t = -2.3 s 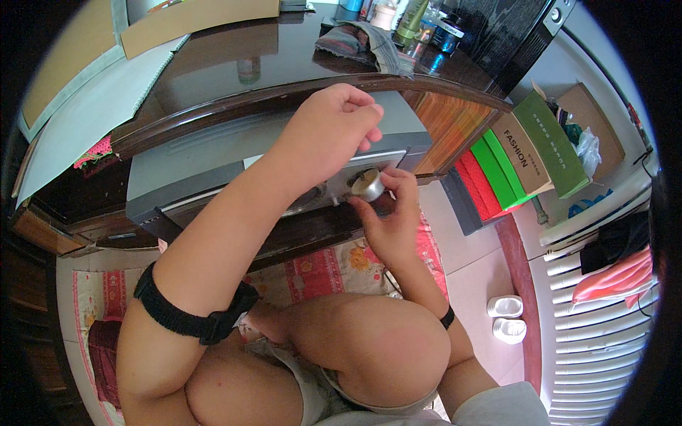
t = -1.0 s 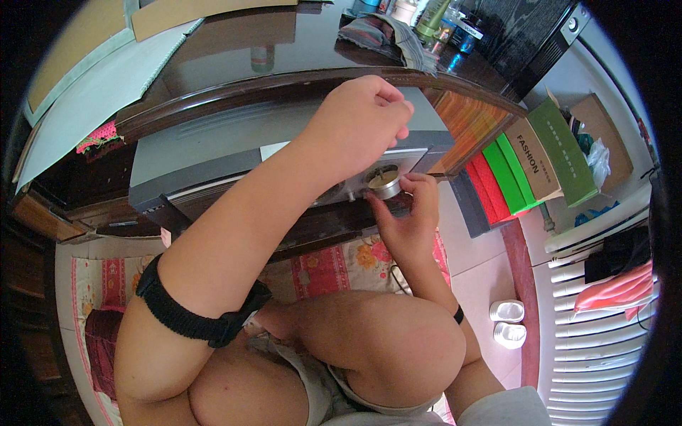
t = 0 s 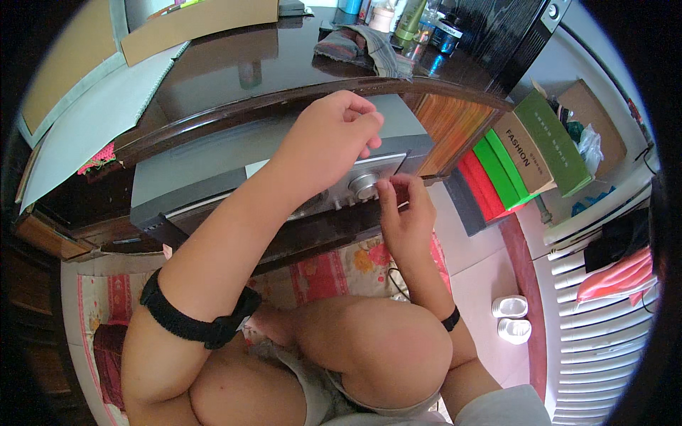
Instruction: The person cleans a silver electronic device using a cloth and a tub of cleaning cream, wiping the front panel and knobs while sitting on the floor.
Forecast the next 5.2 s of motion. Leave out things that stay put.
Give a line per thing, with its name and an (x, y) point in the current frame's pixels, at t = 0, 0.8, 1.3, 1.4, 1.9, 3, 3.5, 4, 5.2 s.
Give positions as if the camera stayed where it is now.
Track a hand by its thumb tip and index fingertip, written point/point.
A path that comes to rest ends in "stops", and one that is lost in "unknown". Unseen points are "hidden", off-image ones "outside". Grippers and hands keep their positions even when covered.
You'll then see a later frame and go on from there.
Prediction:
left hand: (382, 120)/(373, 120) (379, 120)/(372, 120) (375, 121)/(370, 124) (374, 121)/(369, 124) (374, 123)/(368, 126) (376, 122)/(370, 123) (373, 121)/(367, 121) (373, 122)/(369, 125) (367, 126)/(367, 128)
right hand: (376, 187)/(385, 188) (370, 189)/(392, 181) (370, 197)/(389, 134) (370, 196)/(388, 135) unknown

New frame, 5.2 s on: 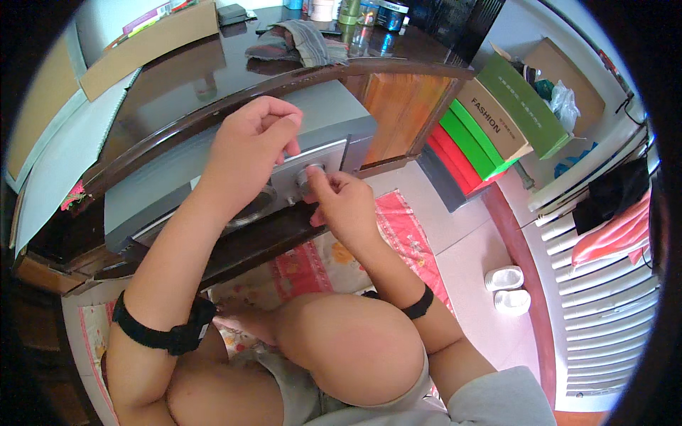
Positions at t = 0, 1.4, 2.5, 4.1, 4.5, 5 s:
left hand: (294, 118)/(298, 120) (294, 115)/(299, 114) (119, 224)/(110, 253) (165, 258)/(179, 270) (185, 260)/(194, 270) (186, 248)/(199, 262)
right hand: (307, 174)/(317, 189) (299, 187)/(328, 170) (322, 92)/(334, 99) (283, 55)/(309, 36) (293, 49)/(315, 27) (293, 50)/(312, 31)

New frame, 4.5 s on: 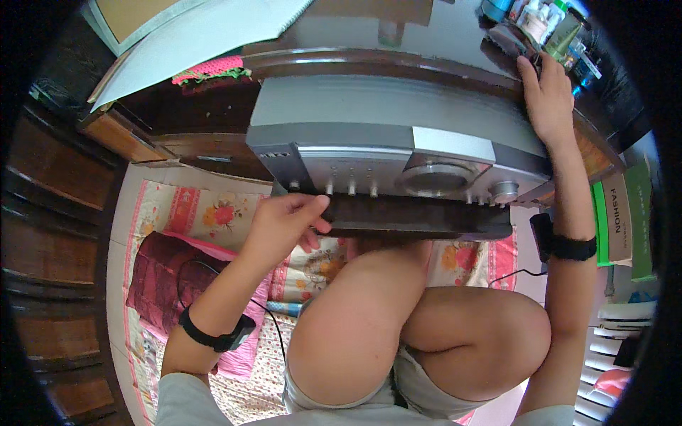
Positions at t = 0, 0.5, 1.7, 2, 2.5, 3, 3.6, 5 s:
small silver knob: (329, 187) (334, 185) (327, 186) (329, 187) (329, 187) (347, 241) (348, 235) hidden
gray striped cloth: (513, 43) (513, 43) (513, 43) (513, 43) (513, 43) (513, 43) (516, 68) (557, 91)
left hand: (324, 195)/(323, 209) (334, 184)/(335, 204) (322, 186)/(334, 206) (337, 196)/(321, 208) (336, 190)/(318, 206) (330, 221)/(315, 237) (351, 227)/(354, 199) (211, 382)/(215, 387)
right hand: (523, 61)/(542, 52) (525, 63)/(540, 55) (524, 63)/(534, 54) (527, 62)/(537, 53) (526, 65)/(536, 54) (524, 66)/(535, 54) (560, 72)/(555, 71) (519, 42)/(540, 56)

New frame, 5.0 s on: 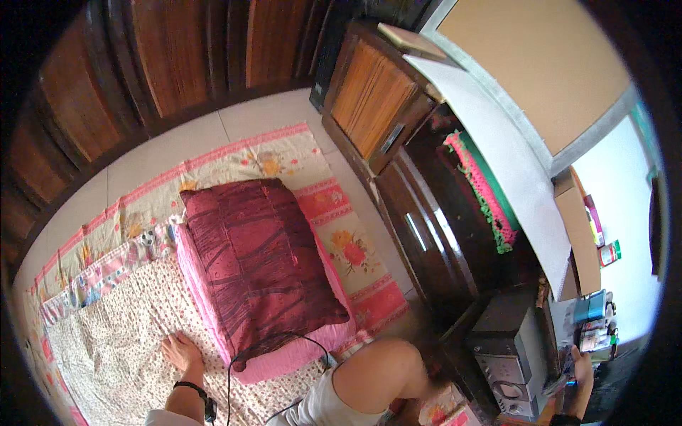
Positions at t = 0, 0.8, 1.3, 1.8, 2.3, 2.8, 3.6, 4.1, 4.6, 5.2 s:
gray striped cloth: (565, 375) hidden hidden (559, 369) (565, 365) (632, 327) hidden hidden hidden hidden
left hand: (177, 336)/(173, 339) (172, 338)/(162, 340) (159, 339)/(157, 341) (173, 377)/(173, 382) unknown
right hand: (576, 347)/(576, 356) (561, 341)/(559, 354) (522, 367)/(522, 368) (559, 333)/(559, 334) (567, 358)/(567, 365) (629, 344)/(631, 339) unknown

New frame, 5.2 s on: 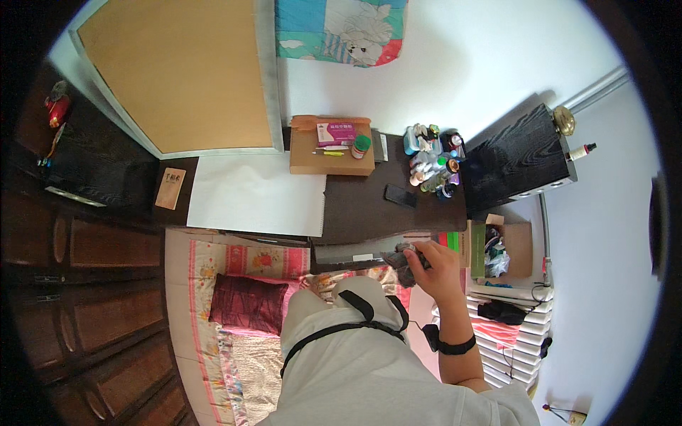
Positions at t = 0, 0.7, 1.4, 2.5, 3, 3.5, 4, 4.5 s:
small silver knob: (392, 250) (374, 260) (383, 247) (497, 325) (493, 403) outside hidden hidden
gray striped cloth: (403, 263) (386, 265) (407, 256) (486, 343) outside outside stops
left hand: (271, 374)/(276, 379) (276, 260)/(277, 253) (387, 260)/(389, 240) (497, 333)/(503, 321) outside outside stops
right hand: (408, 253)/(415, 247) (368, 270)/(377, 259) (411, 261)/(431, 223) (513, 348)/(496, 349) outside outside outside outside

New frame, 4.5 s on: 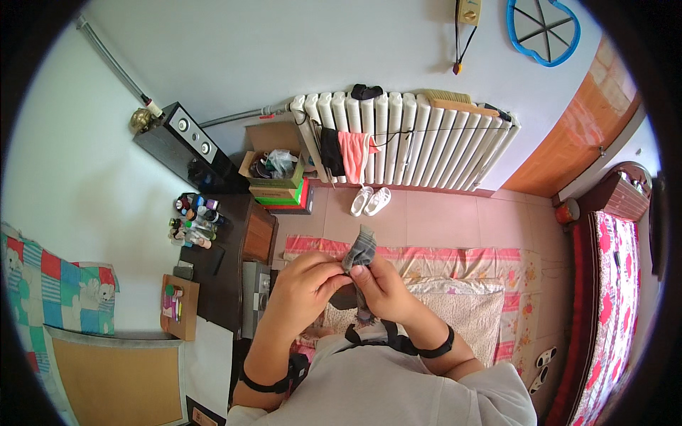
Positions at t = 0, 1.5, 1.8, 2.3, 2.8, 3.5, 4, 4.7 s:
small silver knob: hidden (332, 287) (264, 313) hidden hidden hidden hidden (202, 339)
gray striped cloth: (358, 266) (350, 276) (296, 291) (200, 344) (206, 362) (223, 345) (224, 339) (247, 328)
left hand: (347, 280)/(340, 269) (326, 292)/(316, 283) (263, 320)/(259, 310) (203, 344)/(188, 342) (201, 347)/(185, 346) (219, 339)/(208, 328) (221, 339)/(213, 327) (202, 344)/(201, 334)
right hand: (354, 268)/(343, 264) (348, 267)/(336, 259) (314, 279)/(299, 267) (204, 328)/(195, 324) (196, 346)/(200, 342) (223, 334)/(226, 326) (214, 329)/(235, 333) (253, 306)/(244, 307)

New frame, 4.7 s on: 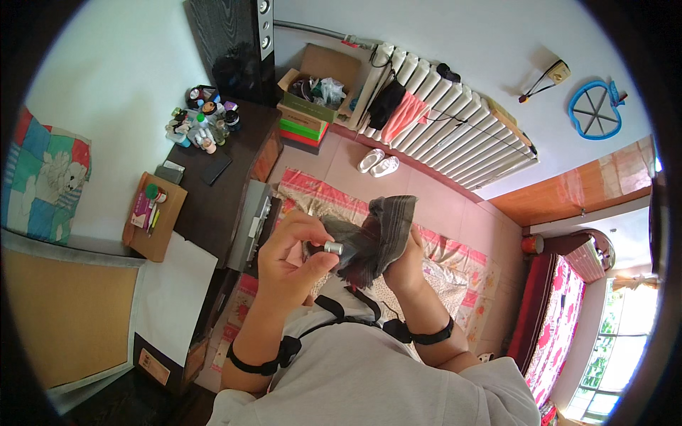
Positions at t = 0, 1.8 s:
small silver knob: (332, 248) (288, 251)
gray striped cloth: (371, 243) (300, 237)
left hand: (336, 256)/(325, 241) (287, 250)/(288, 222)
right hand: (400, 215)/(373, 215) (295, 229)/(291, 221)

